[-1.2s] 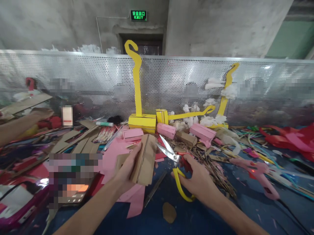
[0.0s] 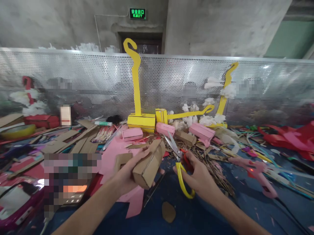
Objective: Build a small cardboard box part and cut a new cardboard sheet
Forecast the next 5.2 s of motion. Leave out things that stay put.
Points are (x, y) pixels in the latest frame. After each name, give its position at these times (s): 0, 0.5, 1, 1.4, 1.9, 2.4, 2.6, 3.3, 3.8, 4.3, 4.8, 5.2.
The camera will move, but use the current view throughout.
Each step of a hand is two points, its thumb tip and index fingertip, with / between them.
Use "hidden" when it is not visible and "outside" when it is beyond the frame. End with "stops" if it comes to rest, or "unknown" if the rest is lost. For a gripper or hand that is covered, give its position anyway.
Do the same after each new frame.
small brown cardboard box: (149, 163) (161, 164) (162, 153) (163, 158) (158, 153) (138, 140) (139, 141) stops
scissors with red and yellow handles: (179, 155) (192, 153) (191, 152) (183, 157) (180, 160) (178, 159) (177, 159) (176, 160) (178, 158) (175, 160) (175, 159) (180, 156)
left hand: (150, 151)/(156, 147) (140, 145)/(164, 156) (160, 164)/(157, 147) (163, 164)/(161, 150) (161, 164)/(159, 150) (146, 152)/(144, 141) (149, 153)/(145, 142) (150, 154)/(146, 144) (150, 154)/(146, 142) (151, 157)/(146, 145) (151, 156)/(146, 145) (150, 153)/(146, 143)
right hand: (175, 168)/(180, 161) (179, 164)/(181, 159) (176, 166)/(180, 161) (172, 172)/(176, 168) (171, 172)/(175, 167) (184, 172)/(183, 160) (184, 173)/(183, 161) (179, 172)/(186, 170) (179, 171)/(182, 159) (179, 172)/(178, 164) (178, 171)/(180, 167) (177, 166)/(185, 162)

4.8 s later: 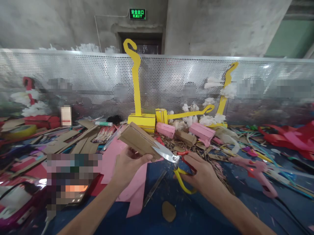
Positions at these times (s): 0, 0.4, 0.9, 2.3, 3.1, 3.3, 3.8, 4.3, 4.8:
small brown cardboard box: (141, 142) (141, 142) (141, 141) (143, 142) (143, 142) (145, 144) (147, 146) stops
left hand: (151, 155)/(146, 145) (150, 153)/(146, 143) (151, 154)/(148, 143) (153, 154)/(147, 143) (153, 154)/(148, 144) (154, 155)/(148, 146) (156, 157)/(152, 149) (156, 157)/(152, 149) (153, 154)/(150, 145)
right hand: (178, 171)/(180, 166) (177, 166)/(185, 162) (180, 170)/(178, 158) (179, 171)/(179, 158) (179, 169)/(180, 167) (177, 169)/(180, 167) (178, 173)/(178, 165) (180, 170)/(182, 170) (179, 171)/(177, 161)

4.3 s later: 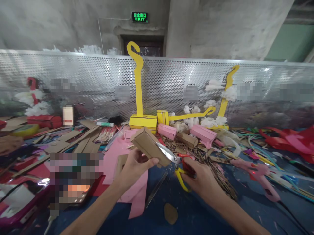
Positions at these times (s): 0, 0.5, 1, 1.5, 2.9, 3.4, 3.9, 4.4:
small brown cardboard box: (151, 148) (149, 147) (149, 148) (147, 144) (152, 152) (150, 151) (151, 150) (155, 153)
scissors with red and yellow handles: (176, 161) (176, 161) (176, 159) (181, 157) (182, 157) (181, 161) (183, 155) (190, 155)
left hand: (158, 158)/(154, 150) (155, 155)/(153, 146) (156, 157)/(152, 148) (146, 145)/(149, 141) (162, 165)/(156, 153) (162, 165)/(156, 159) (159, 160)/(152, 146) (154, 154)/(158, 152)
right hand: (182, 172)/(184, 172) (181, 173)/(179, 162) (181, 172)/(180, 166) (178, 169)/(183, 160) (180, 168)/(184, 157) (180, 170)/(184, 158) (180, 166)/(185, 159) (183, 163)/(186, 157)

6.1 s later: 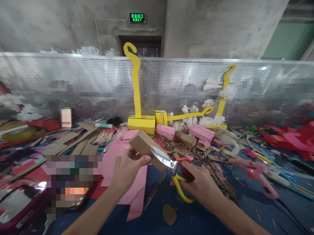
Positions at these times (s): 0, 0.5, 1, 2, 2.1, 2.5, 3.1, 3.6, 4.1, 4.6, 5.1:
small brown cardboard box: (149, 150) (148, 149) (147, 148) (148, 149) (148, 149) (148, 148) (148, 150) (149, 149) (145, 144) (141, 142) (141, 143)
scissors with red and yellow handles: (173, 164) (174, 164) (175, 162) (171, 164) (170, 163) (173, 161) (171, 163) (172, 164) (178, 158) (176, 160) (175, 162)
left hand: (149, 156)/(145, 144) (149, 154)/(145, 143) (147, 152)/(144, 142) (151, 155)/(144, 141) (151, 154)/(145, 140) (149, 153)/(144, 139) (151, 156)/(145, 138) (151, 155)/(144, 139) (141, 147)/(141, 140) (137, 143)/(141, 142) (145, 150)/(143, 140)
right hand: (174, 178)/(183, 177) (179, 176)/(181, 175) (178, 175)/(179, 166) (176, 176)/(179, 176) (175, 176)/(180, 177) (177, 172)/(179, 169) (177, 175)/(179, 173) (177, 177)/(183, 178) (176, 173)/(179, 163) (177, 173)/(180, 166) (182, 174)/(180, 159)

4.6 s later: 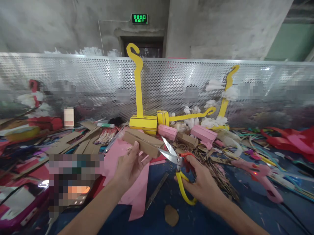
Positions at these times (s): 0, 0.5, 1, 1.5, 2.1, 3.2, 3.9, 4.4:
small brown cardboard box: (143, 142) (144, 143) (143, 142) (144, 143) (147, 148) (147, 147) (148, 149) (148, 150)
scissors with red and yellow handles: (179, 161) (178, 163) (178, 162) (182, 159) (181, 158) (175, 164) (175, 166) (182, 157)
left hand: (140, 143)/(143, 142) (148, 150)/(145, 141) (146, 147)/(143, 141) (144, 146)/(145, 142) (145, 147)/(144, 144) (144, 147)/(143, 145) (145, 148)/(144, 146) (149, 150)/(147, 143)
right hand: (179, 174)/(183, 167) (184, 175)/(183, 160) (186, 173)/(186, 166) (183, 168)/(190, 168) (178, 169)/(191, 170) (181, 176)/(180, 167) (179, 177)/(183, 174) (180, 168)/(189, 167)

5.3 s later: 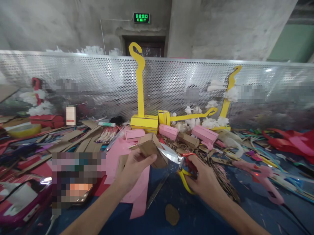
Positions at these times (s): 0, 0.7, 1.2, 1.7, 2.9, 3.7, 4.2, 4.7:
small brown cardboard box: (153, 151) (150, 147) (152, 146) (157, 153) (168, 168) hidden hidden hidden
scissors with red and yellow handles: (180, 161) (179, 160) (182, 157) (183, 154) (181, 161) stops
left hand: (156, 155)/(157, 148) (160, 157)/(160, 154) (155, 154)/(157, 150) (152, 159)/(156, 160) (161, 158)/(155, 150) (177, 170)/(168, 164) stops
right hand: (184, 172)/(185, 165) (184, 173)/(185, 167) (186, 169)/(188, 167) (182, 167)/(185, 159) (183, 168)/(180, 167) (182, 171)/(181, 176) (182, 171)/(181, 172) (182, 171)/(181, 177)

